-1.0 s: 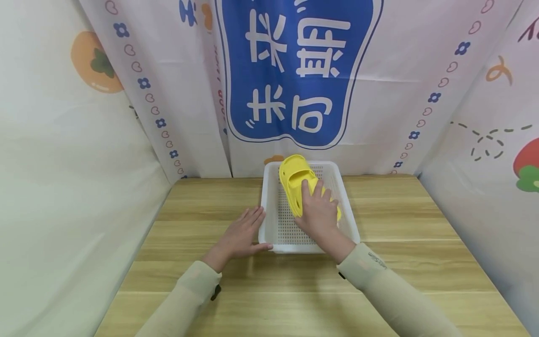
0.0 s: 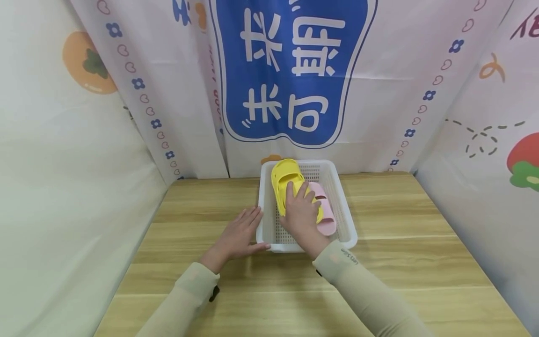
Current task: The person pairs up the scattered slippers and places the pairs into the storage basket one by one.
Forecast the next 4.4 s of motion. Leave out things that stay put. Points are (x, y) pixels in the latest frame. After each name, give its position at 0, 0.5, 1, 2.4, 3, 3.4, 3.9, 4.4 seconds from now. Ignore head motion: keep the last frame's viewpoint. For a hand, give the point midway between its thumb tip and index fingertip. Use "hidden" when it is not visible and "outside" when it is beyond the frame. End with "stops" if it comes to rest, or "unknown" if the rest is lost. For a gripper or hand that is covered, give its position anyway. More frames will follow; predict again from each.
yellow slippers: (294, 191) (289, 192) (287, 200) (288, 205) stops
right hand: (278, 199) (274, 200) (271, 205) (271, 212) (270, 214) (270, 214) (271, 212) (273, 208)

